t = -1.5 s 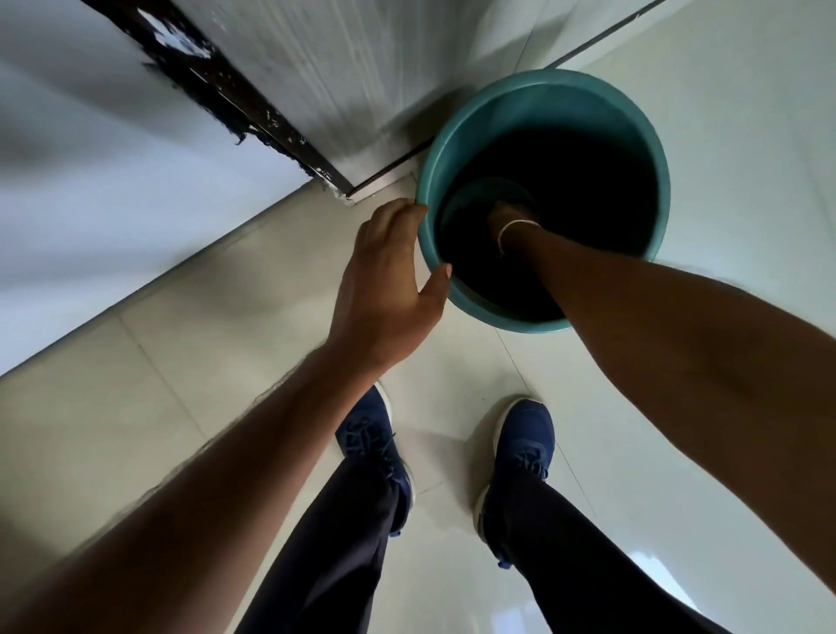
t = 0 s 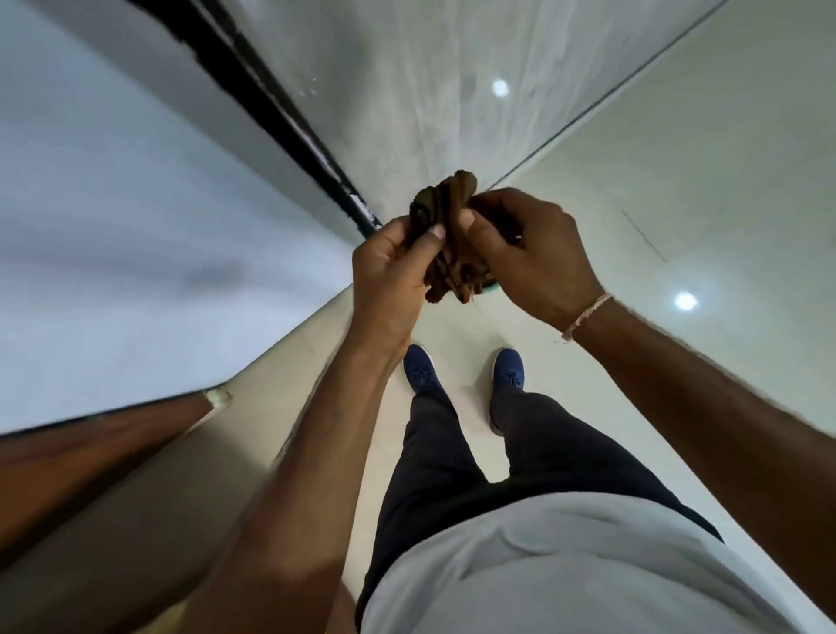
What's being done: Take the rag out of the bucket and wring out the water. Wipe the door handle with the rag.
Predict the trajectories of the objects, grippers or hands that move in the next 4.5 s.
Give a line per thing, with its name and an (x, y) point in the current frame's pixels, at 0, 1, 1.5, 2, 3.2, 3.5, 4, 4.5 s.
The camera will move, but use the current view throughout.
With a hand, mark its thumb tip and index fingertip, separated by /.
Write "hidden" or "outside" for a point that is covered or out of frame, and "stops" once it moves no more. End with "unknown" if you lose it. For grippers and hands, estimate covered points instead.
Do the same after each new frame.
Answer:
brown checked rag: (448, 238) outside outside outside outside outside outside outside
left hand: (440, 230)/(447, 234) outside outside outside outside outside outside outside
right hand: (461, 214)/(466, 210) outside outside outside outside outside outside outside

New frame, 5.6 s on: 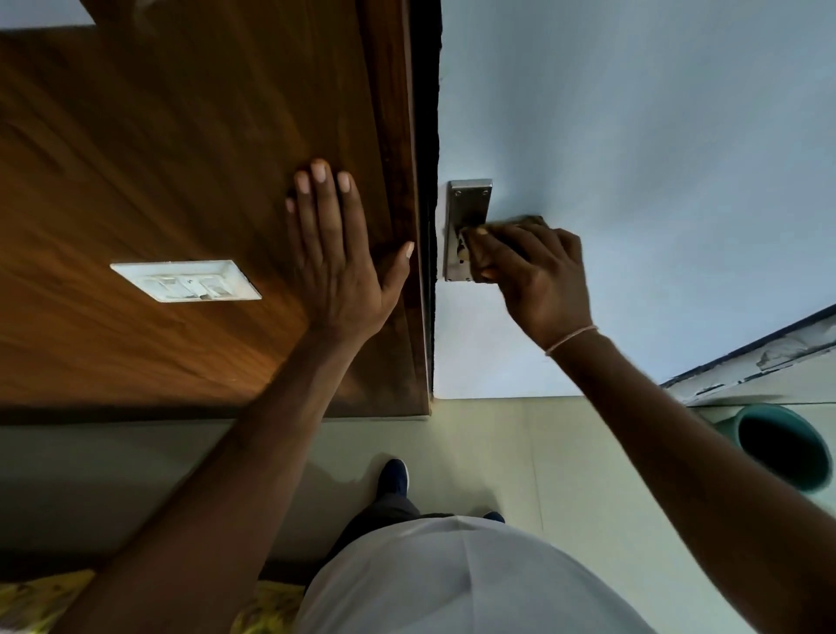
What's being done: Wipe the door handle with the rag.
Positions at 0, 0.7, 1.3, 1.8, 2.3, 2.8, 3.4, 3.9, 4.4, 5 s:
brown checked rag: (503, 235) (508, 249) (523, 288) (476, 251) (511, 255) (521, 257) (533, 253) (541, 247) (471, 263) (474, 255)
right hand: (502, 253)/(489, 226) (514, 262)/(515, 235) (536, 274)/(526, 282) (485, 273)/(481, 254) (497, 271)/(511, 254) (504, 277)/(515, 254) (526, 253)/(535, 238) (547, 261)/(534, 241) (479, 265)/(473, 244) (490, 257)/(491, 229)

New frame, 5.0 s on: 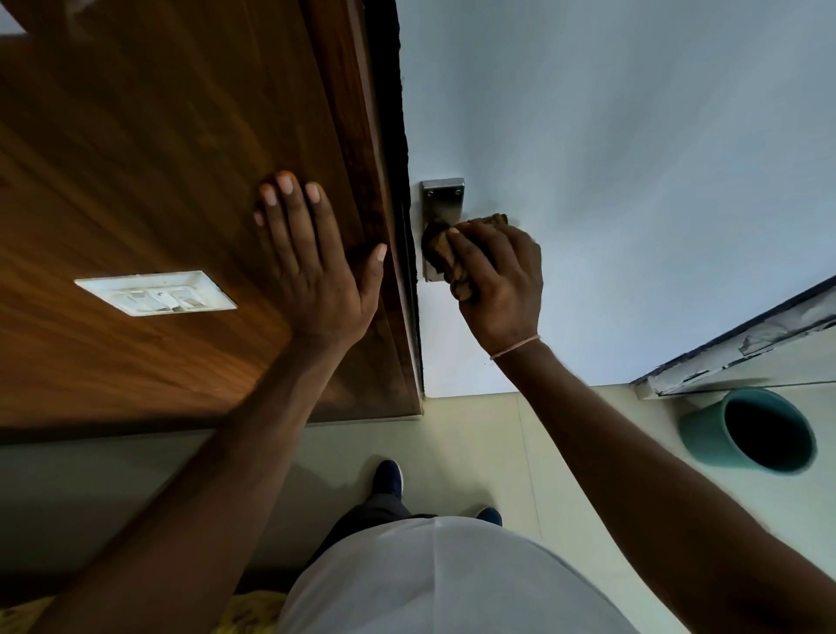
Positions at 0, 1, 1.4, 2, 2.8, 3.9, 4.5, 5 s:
brown checked rag: (451, 255) (463, 248) (451, 250) (445, 243) (450, 243) (490, 257) (473, 288) (459, 263)
right hand: (467, 256)/(466, 228) (466, 257)/(468, 248) (440, 258)/(440, 250) (429, 250)/(423, 255) (442, 258)/(448, 238) (494, 260)/(503, 248) (500, 279)/(473, 263) (436, 282)/(439, 249)

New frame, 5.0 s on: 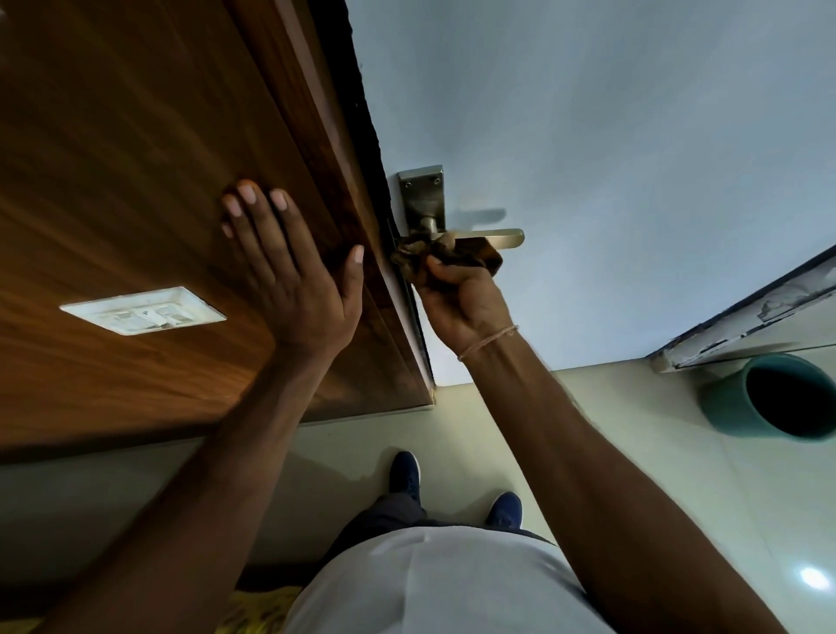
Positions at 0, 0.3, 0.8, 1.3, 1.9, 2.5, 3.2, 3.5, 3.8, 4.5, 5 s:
brown checked rag: (447, 255) (473, 252) (480, 247) (506, 240) (496, 231) (403, 261) (415, 268) (480, 252) (456, 258) (512, 241) (445, 262)
right hand: (424, 276)/(426, 241) (451, 276)/(456, 239) (463, 265)/(476, 226) (488, 273)/(498, 226) (512, 245)/(509, 223) (405, 248)/(403, 230) (434, 245)/(416, 236) (513, 267)/(496, 233) (483, 263)/(466, 237) (529, 267)/(524, 226) (433, 291)/(433, 256)

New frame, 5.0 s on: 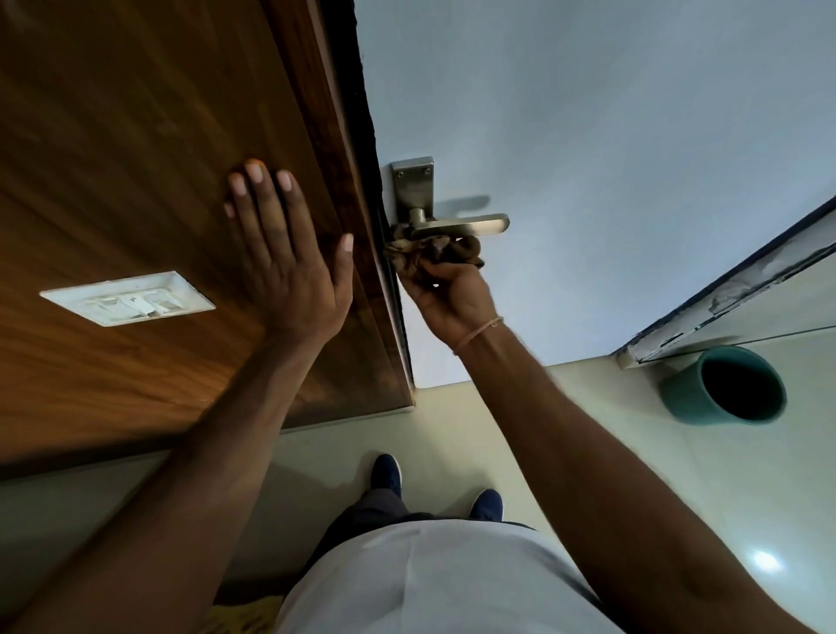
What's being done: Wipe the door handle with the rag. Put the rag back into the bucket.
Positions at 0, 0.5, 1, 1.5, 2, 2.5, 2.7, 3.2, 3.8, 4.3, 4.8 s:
brown checked rag: (434, 250) (515, 221) (452, 229) (511, 266) (523, 302) (745, 410) outside outside outside outside outside
left hand: (335, 227)/(264, 179) (336, 227)/(265, 179) (338, 231)/(269, 180) (384, 258)/(323, 200) (456, 264)/(472, 270) (738, 382)/(716, 387) outside outside outside outside outside
right hand: (423, 278)/(423, 244) (508, 253)/(509, 210) (477, 241)/(466, 203) (510, 285)/(501, 266) (546, 285)/(521, 280) (773, 432)/(744, 389) outside outside outside outside outside

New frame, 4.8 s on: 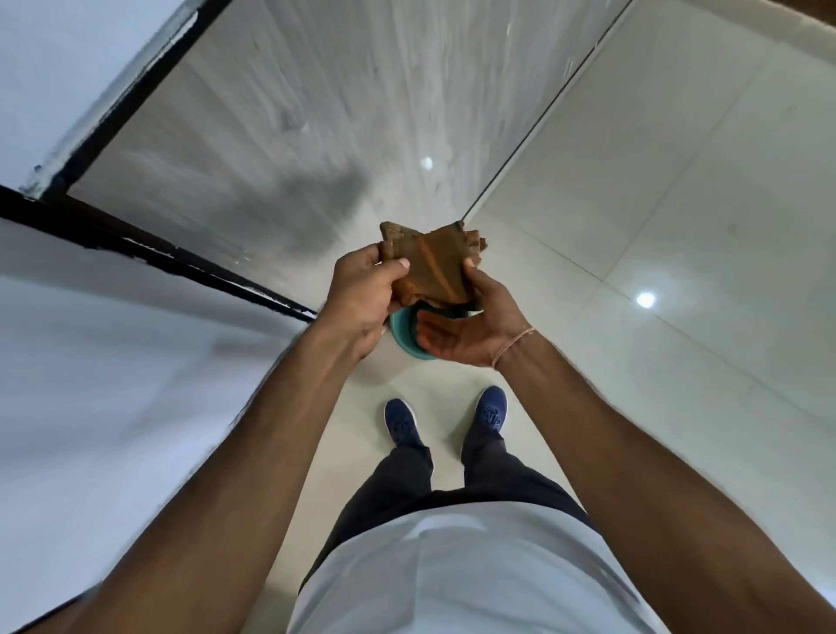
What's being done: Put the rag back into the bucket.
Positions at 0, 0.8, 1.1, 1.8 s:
brown checked rag: (431, 265) (404, 286) (421, 306) (426, 324)
left hand: (404, 270)/(418, 259) (362, 255)/(410, 283) (363, 286)/(415, 306) (411, 337)/(405, 325)
right hand: (460, 264)/(429, 298) (400, 309)/(405, 301) (426, 316)/(427, 307) (426, 323)/(439, 321)

